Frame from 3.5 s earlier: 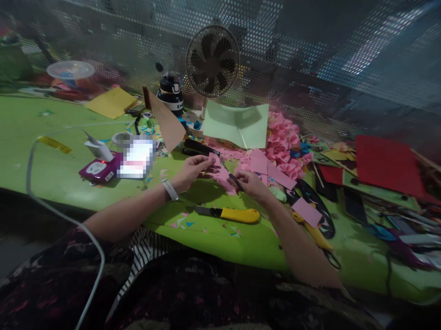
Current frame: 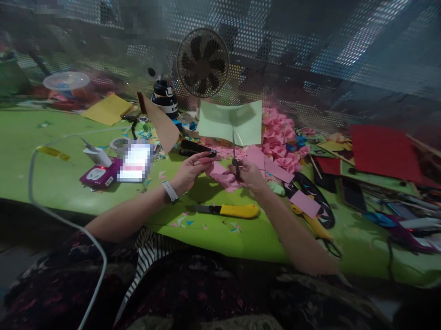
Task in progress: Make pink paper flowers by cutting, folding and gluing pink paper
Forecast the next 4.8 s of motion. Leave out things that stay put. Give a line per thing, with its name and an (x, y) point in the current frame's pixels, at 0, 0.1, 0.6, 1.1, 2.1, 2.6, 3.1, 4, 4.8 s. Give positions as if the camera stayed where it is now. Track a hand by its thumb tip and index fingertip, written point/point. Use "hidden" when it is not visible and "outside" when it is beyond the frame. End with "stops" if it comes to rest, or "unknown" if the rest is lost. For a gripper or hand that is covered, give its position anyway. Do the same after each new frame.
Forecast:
black-handled scissors: (235, 163) (230, 165) (237, 164) (244, 166) (245, 168) (242, 161) stops
small folded pink paper: (212, 163) (213, 164) (219, 169) (202, 172) (203, 170) (216, 176) (219, 173) (224, 172) (223, 172)
left hand: (211, 163)/(209, 154) (214, 164)/(211, 154) (218, 166)/(216, 163) (212, 184)/(203, 184) (209, 174)/(199, 180) (221, 172)/(218, 178) (217, 166)/(221, 168) (222, 173)/(225, 163) (222, 173)/(225, 162)
right hand: (224, 167)/(231, 167) (219, 170)/(229, 166) (224, 171)/(233, 153) (242, 171)/(242, 163) (245, 188)/(242, 176) (234, 175)/(229, 167) (222, 179)/(215, 171) (225, 170)/(227, 174) (223, 171)/(226, 175)

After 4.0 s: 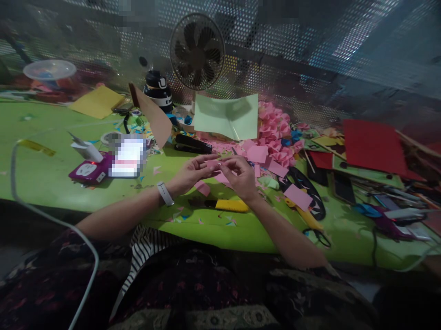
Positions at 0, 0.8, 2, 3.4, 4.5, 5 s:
left hand: (218, 167)/(220, 157) (218, 168)/(220, 157) (217, 171)/(218, 159) (213, 168)/(214, 154) (215, 166)/(211, 170) (217, 169)/(219, 169)
right hand: (221, 164)/(222, 168) (219, 165)/(222, 169) (220, 167)/(229, 174) (216, 172)/(220, 178) (215, 175)/(211, 173) (216, 169)/(218, 172)

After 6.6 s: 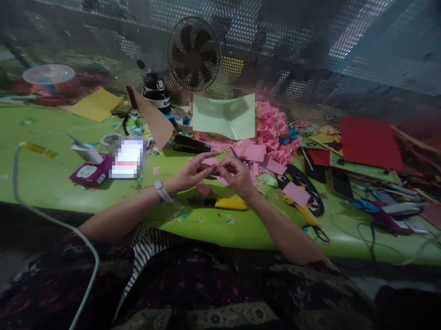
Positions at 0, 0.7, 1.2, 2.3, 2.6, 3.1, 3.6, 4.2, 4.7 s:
black-handled scissors: (235, 154) (235, 154) (235, 154) (235, 154) (239, 161) (241, 164) (237, 165) (219, 173) (220, 173)
small folded pink paper: (216, 168) (216, 169) (216, 169) (216, 171) (210, 169) (208, 165) (205, 160) stops
left hand: (215, 170)/(221, 154) (215, 170)/(221, 156) (218, 172)/(219, 162) (220, 173)/(214, 177) (216, 167)/(212, 171) (212, 163)/(207, 167) (207, 158)/(204, 161) stops
right hand: (217, 167)/(219, 169) (217, 166)/(221, 169) (218, 164)/(223, 171) (215, 164)/(221, 176) (238, 163)/(244, 163) (242, 171)/(247, 175) (234, 167)/(237, 168) (213, 175)/(220, 180) (213, 174)/(220, 179)

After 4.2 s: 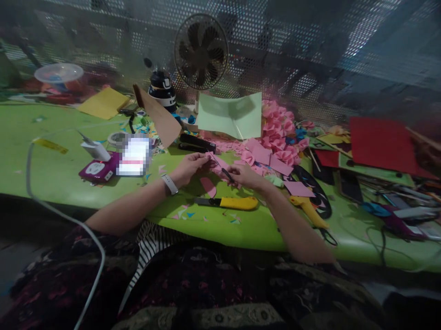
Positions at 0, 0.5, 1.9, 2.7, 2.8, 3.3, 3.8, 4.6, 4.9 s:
black-handled scissors: (226, 172) (227, 172) (227, 171) (228, 171) (228, 171) (232, 168) (240, 162) (241, 164) (243, 160)
left hand: (211, 156)/(210, 160) (211, 158)/(211, 161) (213, 157)/(211, 162) (210, 157)/(210, 160) (210, 157)/(209, 161) (208, 152)/(207, 157) (206, 160)/(212, 154) (210, 166)/(215, 155) (212, 163)/(215, 156)
right hand: (218, 174)/(225, 179) (219, 173)/(225, 179) (218, 172)/(224, 180) (219, 172)/(225, 180) (219, 172)/(225, 180) (226, 168)/(231, 173) (240, 165)/(245, 166) (243, 164)/(245, 165) (221, 177)/(213, 169)

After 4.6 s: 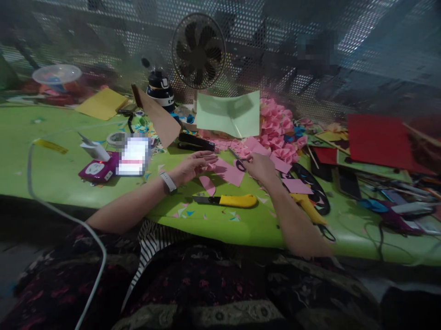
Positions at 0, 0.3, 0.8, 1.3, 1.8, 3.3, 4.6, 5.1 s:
small folded pink paper: (209, 162) (214, 164) (212, 178) (221, 165) (220, 165) (220, 166) (218, 172) (217, 172)
pink paper petal: (208, 185) (208, 185) (208, 185) (216, 188) (213, 165) (214, 167) (212, 171) (211, 171)
left hand: (209, 165)/(214, 154) (211, 162)/(214, 155) (206, 186)/(206, 184) (210, 187)/(208, 184) (220, 168)/(215, 169) (217, 168)/(216, 166) (217, 173)/(212, 175) (218, 173)/(213, 176)
right hand: (243, 162)/(244, 164) (220, 175)/(213, 168) (214, 178)/(210, 179) (218, 164)/(221, 166) (220, 166)/(222, 169) (219, 169)/(221, 161) (217, 174)/(217, 170) (216, 175)/(215, 172)

